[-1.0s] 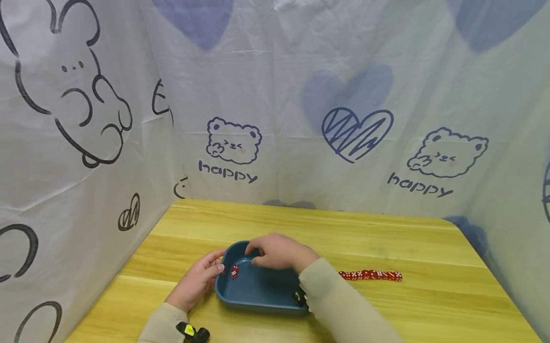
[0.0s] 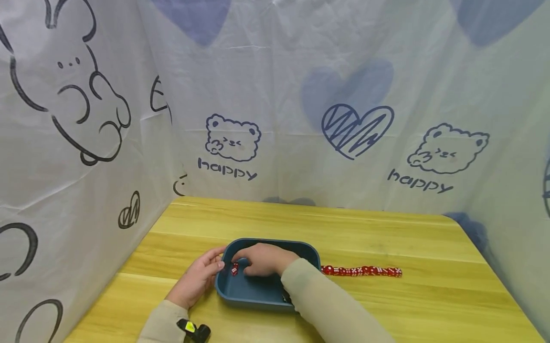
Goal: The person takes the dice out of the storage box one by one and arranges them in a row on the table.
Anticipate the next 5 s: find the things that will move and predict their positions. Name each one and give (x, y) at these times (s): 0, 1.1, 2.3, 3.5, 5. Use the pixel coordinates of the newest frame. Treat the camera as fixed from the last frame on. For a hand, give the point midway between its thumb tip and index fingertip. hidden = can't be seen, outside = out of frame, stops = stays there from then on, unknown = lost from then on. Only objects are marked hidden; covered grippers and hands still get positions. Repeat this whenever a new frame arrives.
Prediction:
red die with white dots: (235, 266) (244, 275) (264, 247) (322, 245) (404, 267)
right hand: (239, 262) (244, 270) (262, 244) (316, 242) (393, 261)

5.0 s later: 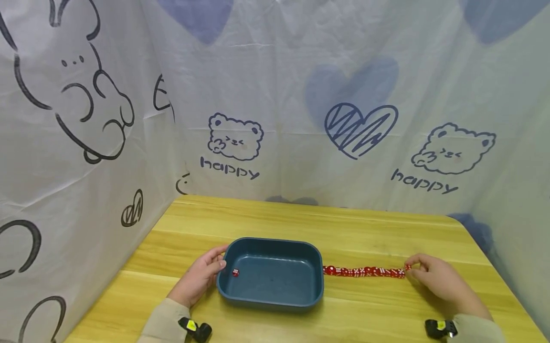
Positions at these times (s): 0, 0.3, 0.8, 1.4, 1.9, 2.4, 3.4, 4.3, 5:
right hand: (396, 262) (396, 266) (396, 268) (394, 267) (388, 258) (365, 250) (303, 239) (252, 249) (241, 261)

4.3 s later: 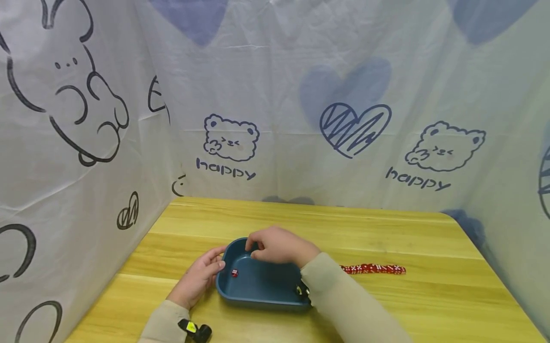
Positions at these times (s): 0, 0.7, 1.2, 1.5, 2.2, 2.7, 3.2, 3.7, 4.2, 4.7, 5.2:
red die with white dots: (234, 273) (234, 273) (234, 273) (235, 276) (243, 280) (246, 263) (268, 245) (301, 243) (335, 244) (381, 253) (407, 263)
right hand: (249, 249) (239, 262) (237, 267) (237, 271) (242, 275) (246, 259) (266, 241) (296, 238) (329, 240) (372, 248) (396, 258)

